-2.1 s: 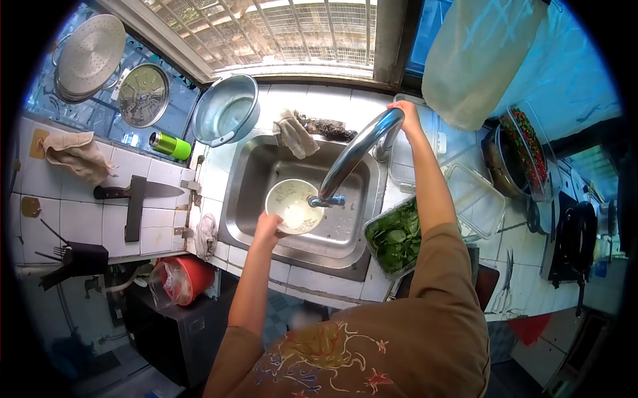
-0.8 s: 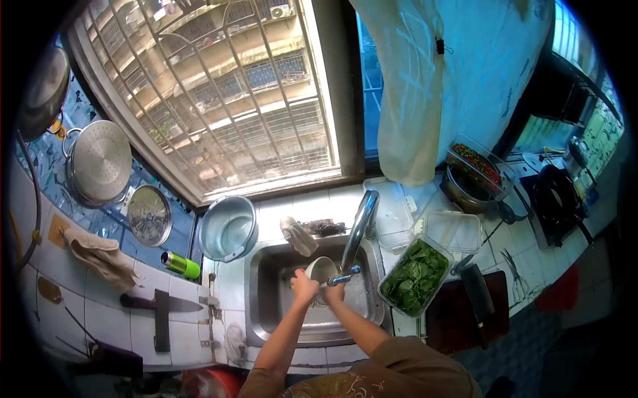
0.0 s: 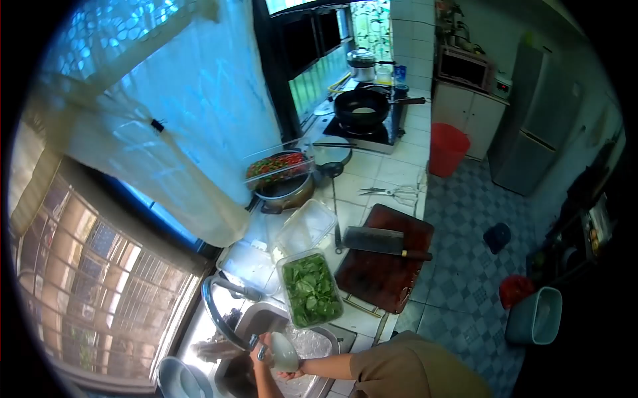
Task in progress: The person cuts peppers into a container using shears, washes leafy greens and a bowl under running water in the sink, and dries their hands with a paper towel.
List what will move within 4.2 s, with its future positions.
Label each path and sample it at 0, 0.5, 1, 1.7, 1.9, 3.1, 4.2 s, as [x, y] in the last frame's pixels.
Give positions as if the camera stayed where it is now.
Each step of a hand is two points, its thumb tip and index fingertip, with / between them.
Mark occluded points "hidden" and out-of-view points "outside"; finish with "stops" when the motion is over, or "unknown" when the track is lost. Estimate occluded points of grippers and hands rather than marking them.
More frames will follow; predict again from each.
white bowl: [283, 352] [274, 357] [269, 374] [274, 356] [272, 358] outside [388, 170]
left hand: [269, 335]/[266, 336] [271, 353]/[251, 357] [263, 393]/[258, 379] [275, 359]/[273, 355] [276, 369]/[272, 362] outside [411, 319]/[407, 317]
right hand: [277, 370]/[275, 363] [262, 365]/[254, 361] [253, 364]/[256, 362] [260, 340]/[258, 338] [248, 307]/[245, 308] [287, 323]/[275, 315] [402, 179]/[401, 185]

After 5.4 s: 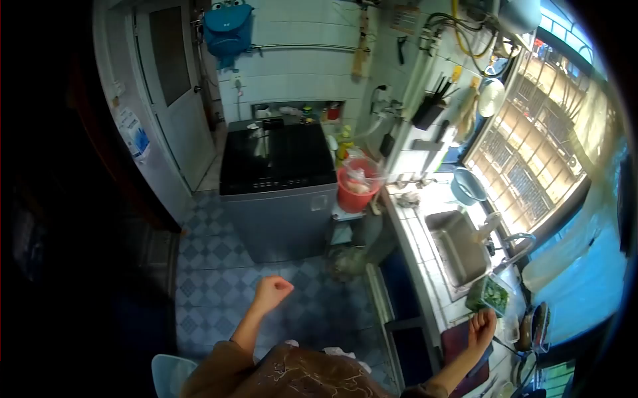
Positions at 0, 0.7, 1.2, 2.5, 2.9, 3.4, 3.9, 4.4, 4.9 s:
white paper towel: hidden hidden hidden [160, 176] [165, 166] [175, 153] [195, 141] [206, 139] [204, 124]
left hand: [290, 289]/[289, 290] [195, 289]/[188, 291] [190, 209]/[186, 209] [141, 139]/[143, 139] [141, 140]/[143, 142] [156, 143]/[161, 145] [199, 139]/[206, 145] [217, 142]/[221, 149] [208, 116]/[214, 122]
right hand: [492, 309]/[487, 320] [291, 210]/[296, 207] [251, 149]/[253, 146] [168, 172]/[170, 176] [147, 149]/[145, 155] [176, 149]/[181, 150] [187, 126]/[190, 131] [186, 122]/[179, 122] [211, 127]/[201, 125]

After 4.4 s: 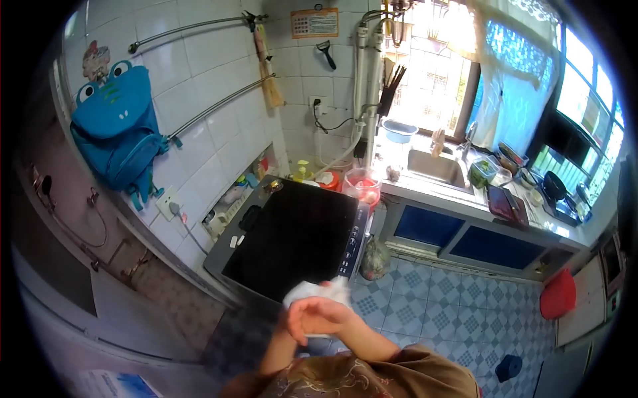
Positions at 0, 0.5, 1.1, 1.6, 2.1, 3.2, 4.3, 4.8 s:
white paper towel: [317, 294] [277, 286] [259, 273] [231, 303] [259, 278] [237, 311] [271, 286] [278, 279]
left hand: [284, 288]/[301, 287] [266, 271]/[291, 268] [247, 254]/[267, 251] [295, 266]/[293, 256] [290, 300]/[295, 290] [289, 271]/[298, 268] [279, 281]/[306, 281] [277, 275]/[294, 272]
right hand: [323, 304]/[293, 321] [300, 275]/[278, 291] [258, 291]/[262, 262] [242, 315]/[231, 298] [263, 283]/[262, 289] [241, 330]/[232, 308] [259, 298]/[219, 311] [261, 221]/[257, 217]

